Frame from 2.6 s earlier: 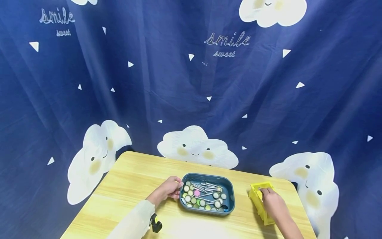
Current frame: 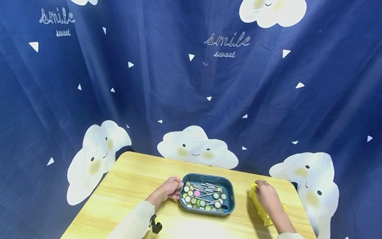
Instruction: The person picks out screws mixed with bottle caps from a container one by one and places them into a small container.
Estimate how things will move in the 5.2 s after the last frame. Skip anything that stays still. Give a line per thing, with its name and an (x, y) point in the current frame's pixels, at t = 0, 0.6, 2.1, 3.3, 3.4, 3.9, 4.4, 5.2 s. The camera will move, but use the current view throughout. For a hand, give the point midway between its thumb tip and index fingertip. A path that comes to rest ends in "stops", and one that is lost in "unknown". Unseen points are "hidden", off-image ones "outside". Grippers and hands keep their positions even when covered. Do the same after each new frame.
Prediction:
silver screw: (204, 199) (204, 199) (204, 199) (198, 198) (198, 198) (199, 198) (199, 198) (215, 194)
right hand: (257, 187) (224, 189) (200, 201) (201, 203) (201, 202) (201, 203) (201, 203) (216, 195)

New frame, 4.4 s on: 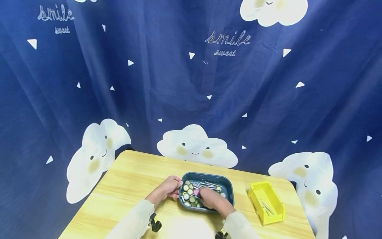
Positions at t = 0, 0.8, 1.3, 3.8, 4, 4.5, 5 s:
silver screw: (199, 197) (214, 193) (232, 191) (265, 202) (267, 206) stops
right hand: (201, 201) (215, 194) (234, 195) (269, 203) (269, 198) (255, 186) (230, 189)

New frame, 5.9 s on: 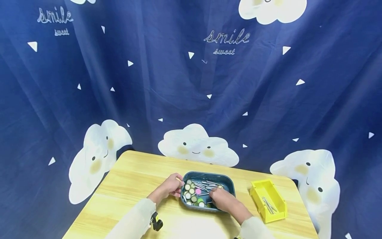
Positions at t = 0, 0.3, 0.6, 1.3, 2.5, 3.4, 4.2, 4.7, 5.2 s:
silver screw: (210, 202) (210, 202) (210, 202) (209, 192) (235, 188) (265, 198) stops
right hand: (212, 201) (212, 202) (212, 201) (210, 195) (238, 190) (266, 199) (268, 203) stops

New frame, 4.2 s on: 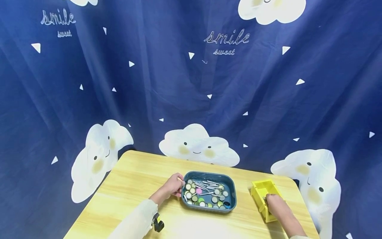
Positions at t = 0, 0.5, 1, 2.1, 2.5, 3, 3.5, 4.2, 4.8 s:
right hand: (268, 203) (269, 204) (268, 203) (250, 185) (233, 185) (218, 192) (215, 196) (215, 195) (219, 192)

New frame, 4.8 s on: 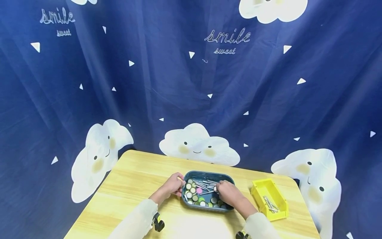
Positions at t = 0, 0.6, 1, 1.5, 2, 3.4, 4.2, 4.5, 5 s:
silver screw: (217, 189) (233, 190) (250, 192) (267, 198) (268, 200) hidden hidden hidden hidden
right hand: (219, 192) (236, 192) (254, 196) (268, 200) (268, 201) (269, 196) (245, 181) (230, 182) (214, 189)

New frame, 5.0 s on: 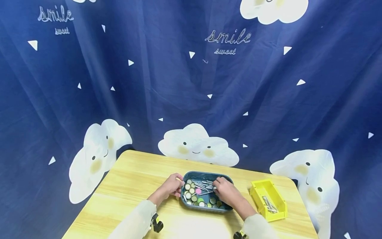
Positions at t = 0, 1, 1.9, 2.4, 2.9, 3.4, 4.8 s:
silver screw: (206, 193) (203, 192) (203, 191) (208, 183) (227, 182) (245, 186) (266, 197)
right hand: (213, 189) (203, 193) (203, 192) (210, 189) (229, 188) (247, 189) (265, 200)

